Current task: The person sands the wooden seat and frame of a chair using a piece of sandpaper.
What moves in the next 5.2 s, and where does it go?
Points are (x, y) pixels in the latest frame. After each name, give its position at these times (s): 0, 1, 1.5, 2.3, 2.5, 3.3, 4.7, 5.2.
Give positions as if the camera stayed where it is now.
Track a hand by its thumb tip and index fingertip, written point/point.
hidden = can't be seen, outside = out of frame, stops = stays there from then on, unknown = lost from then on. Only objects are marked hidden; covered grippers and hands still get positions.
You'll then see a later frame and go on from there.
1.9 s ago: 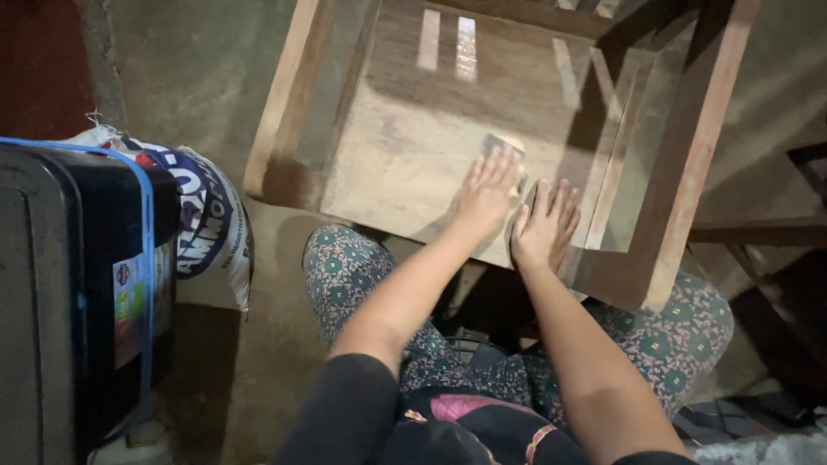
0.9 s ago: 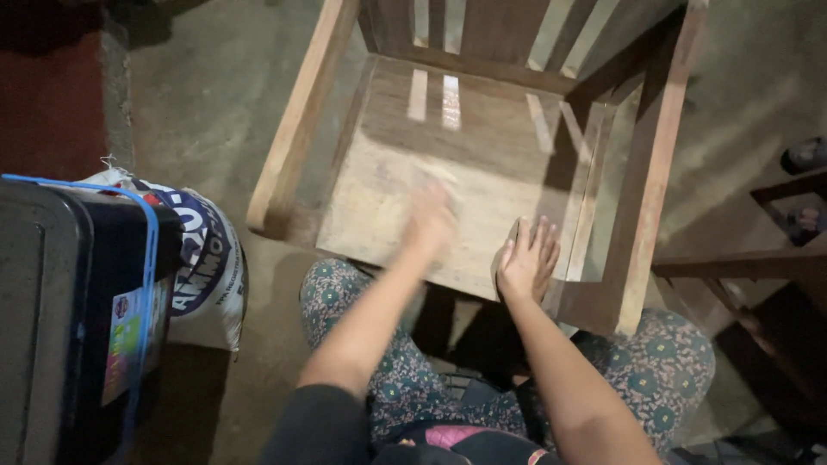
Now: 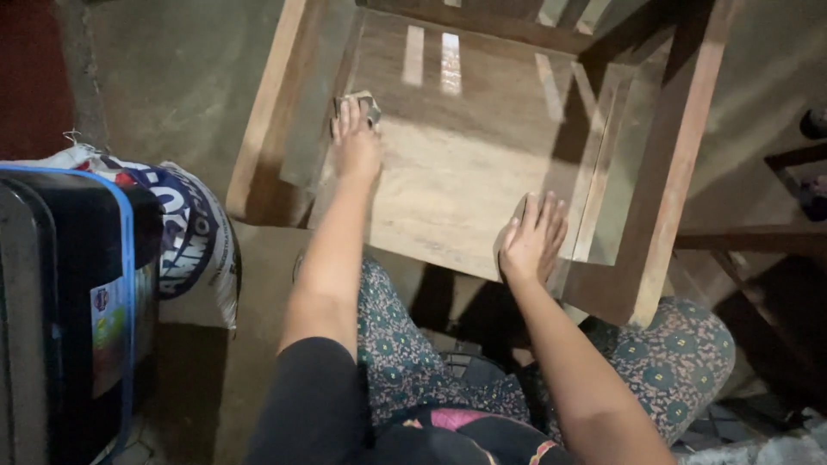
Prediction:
sandpaper block: (358, 112) (384, 89) (456, 98) (371, 42) (519, 70) (392, 25) (474, 46) (511, 56)
left hand: (384, 135)/(372, 107) (411, 114)/(385, 89) (460, 140)/(462, 138) (385, 66)/(376, 45) (510, 101)/(515, 85) (412, 45)/(402, 18) (492, 57)/(480, 55) (528, 71)/(521, 53)
right hand: (518, 220)/(535, 194) (518, 200)/(542, 174) (517, 198)/(543, 172) (514, 197)/(543, 170) (515, 196)/(543, 168) (514, 194)/(544, 168) (509, 197)/(541, 167) (506, 195)/(538, 165)

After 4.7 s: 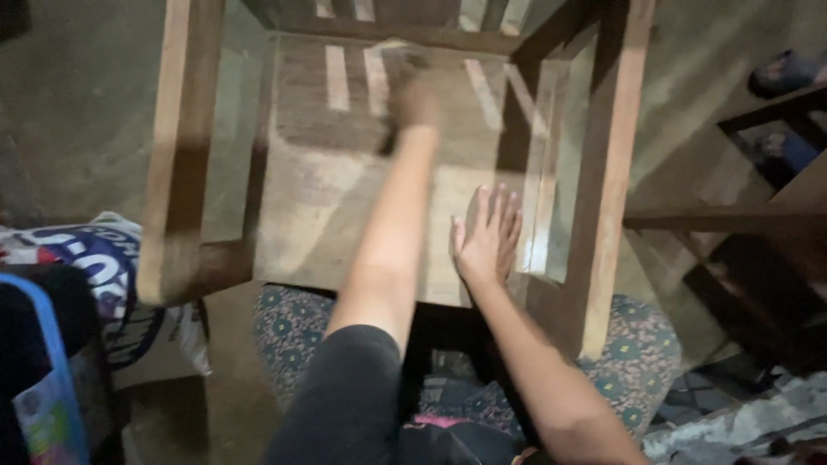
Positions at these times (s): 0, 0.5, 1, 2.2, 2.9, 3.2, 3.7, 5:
sandpaper block: (399, 62) (441, 67) (552, 84) (302, 48) (362, 37) (524, 62) (311, 59) (383, 196)
left hand: (419, 73)/(408, 70) (460, 82)/(451, 62) (519, 110)/(523, 115) (321, 69)/(311, 36) (354, 42)/(349, 32) (515, 94)/(532, 77) (303, 58)/(318, 37) (385, 225)/(382, 205)
right hand: (457, 221)/(485, 186) (456, 217)/(483, 183) (454, 225)/(484, 197) (458, 212)/(488, 179) (457, 213)/(487, 181) (463, 216)/(490, 184) (461, 210)/(490, 179) (453, 302)/(473, 245)

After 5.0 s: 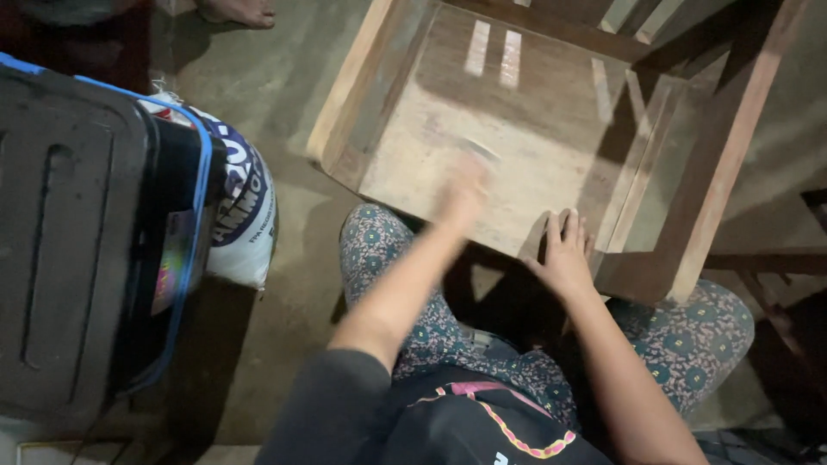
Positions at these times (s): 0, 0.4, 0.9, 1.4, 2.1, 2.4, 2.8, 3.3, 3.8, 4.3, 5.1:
sandpaper block: (476, 159) (384, 159) (425, 183) (433, 182) (426, 153) (501, 195) (501, 199) (456, 172) (400, 151) (406, 150) (520, 217)
wooden armchair: (514, 136) (511, 144) (514, 143) (509, 139) (508, 120) stops
left hand: (470, 185)/(472, 168) (406, 173)/(395, 152) (442, 202)/(439, 175) (451, 201)/(448, 172) (446, 174)/(443, 148) (493, 223)/(503, 211) (502, 215)/(506, 196) (466, 183)/(457, 170) (422, 173)/(415, 144) (425, 175)/(426, 146) (511, 230)/(516, 204)
right hand: (520, 263)/(551, 216) (528, 277)/(550, 227) (525, 280)/(553, 221) (505, 271)/(515, 203) (476, 257)/(487, 199) (562, 205)/(565, 172) (601, 170)/(604, 152) (600, 167)/(608, 152) (602, 162)/(608, 150) (586, 214)/(586, 199) (580, 227)/(584, 205)

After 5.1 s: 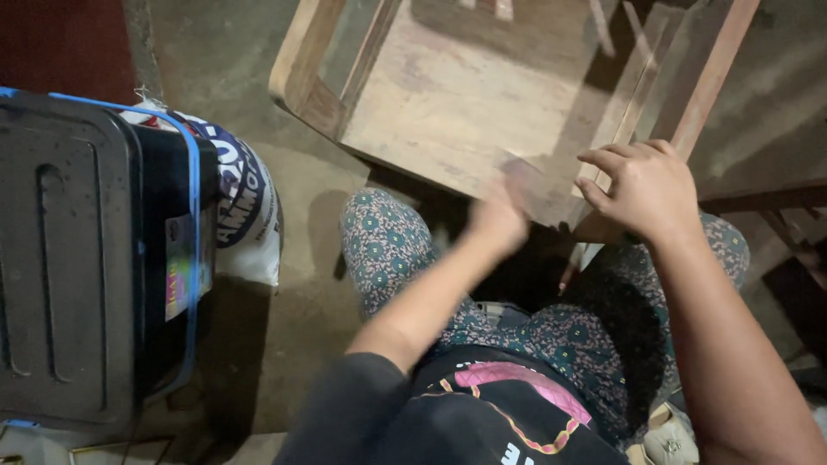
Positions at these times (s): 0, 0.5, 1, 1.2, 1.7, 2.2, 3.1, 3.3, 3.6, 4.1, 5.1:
sandpaper block: (519, 178) (439, 132) (387, 104) (558, 170) (500, 93) (434, 60) (496, 150) (403, 102) (556, 209) (538, 192) (409, 122)
left hand: (511, 193)/(514, 165) (452, 154)/(436, 130) (423, 120)/(403, 94) (555, 196)/(557, 178) (508, 115)/(502, 95) (455, 87)/(446, 58) (478, 177)/(489, 164) (434, 120)/(414, 91) (531, 218)/(551, 196) (518, 210)/(530, 185) (440, 145)/(427, 119)
right hand: (580, 180)/(583, 156) (581, 185)/(583, 164) (579, 187)/(589, 180) (581, 188)/(601, 197) (581, 185)/(604, 202) (583, 189)/(605, 205) (587, 187)/(603, 199) (583, 184)/(605, 200) (590, 185)/(608, 196) (589, 184)/(608, 197) (598, 140)/(604, 140)

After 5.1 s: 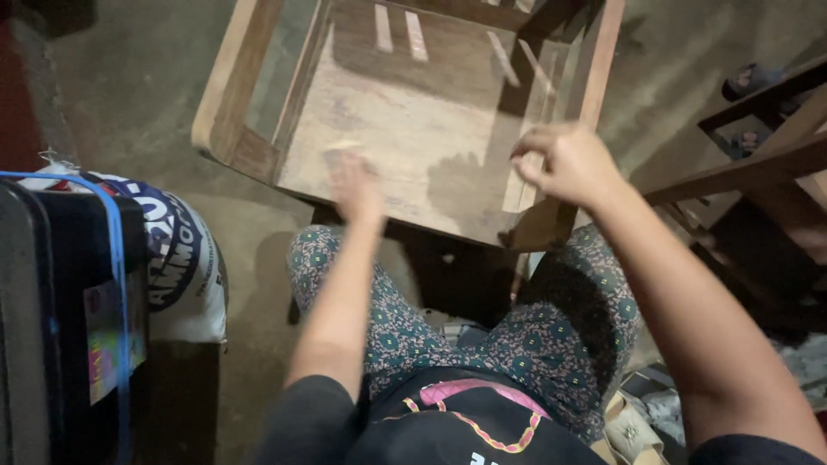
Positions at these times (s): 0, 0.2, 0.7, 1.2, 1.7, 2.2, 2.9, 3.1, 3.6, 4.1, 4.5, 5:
sandpaper block: (345, 160) (492, 218) (480, 167) (406, 115) (337, 93) (368, 85) (360, 69) (504, 126) (449, 60) (406, 44) (365, 90) (451, 167)
wooden armchair: (420, 114) (424, 108) (421, 105) (421, 103) (424, 101) (421, 100) (422, 95) (419, 93) (421, 87) (424, 84) (417, 99) (410, 109)
left hand: (378, 179)/(362, 155) (478, 228)/(477, 204) (464, 187)/(466, 161) (418, 124)/(403, 108) (372, 113)/(356, 84) (396, 106)/(389, 88) (392, 88)/(375, 68) (504, 138)/(508, 113) (456, 97)/(449, 99) (435, 60)/(420, 58) (389, 117)/(382, 103) (447, 194)/(451, 173)
right hand: (515, 164)/(520, 163) (533, 119)/(539, 115) (527, 124)/(544, 131) (526, 125)/(546, 135) (527, 123)/(547, 133) (530, 123)/(548, 134) (537, 121)/(552, 135) (534, 122)/(553, 132) (531, 123)/(551, 133) (538, 121)/(556, 131) (534, 123)/(550, 130) (534, 118)/(560, 129)

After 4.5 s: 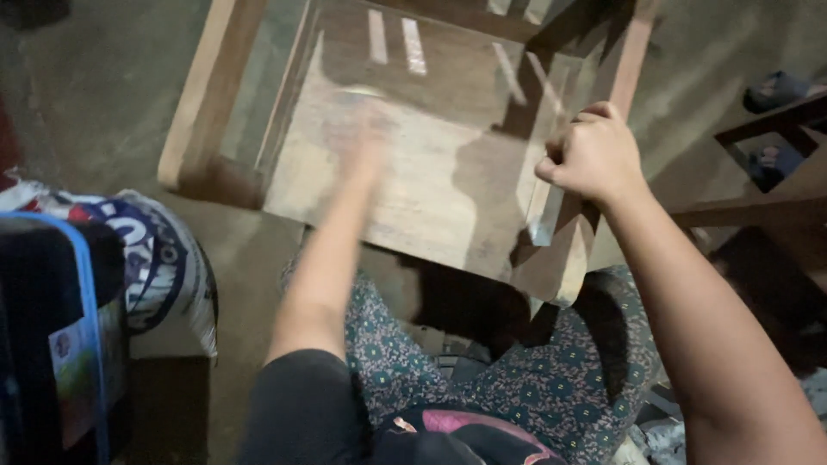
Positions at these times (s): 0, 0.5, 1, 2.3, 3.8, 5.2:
sandpaper block: (359, 108) (451, 195) (486, 249) (408, 210) (360, 188) (498, 247)
left hand: (385, 138)/(378, 121) (446, 224)/(451, 200) (475, 250)/(489, 235) (415, 240)/(419, 213) (376, 205)/(367, 186) (497, 264)/(505, 242)

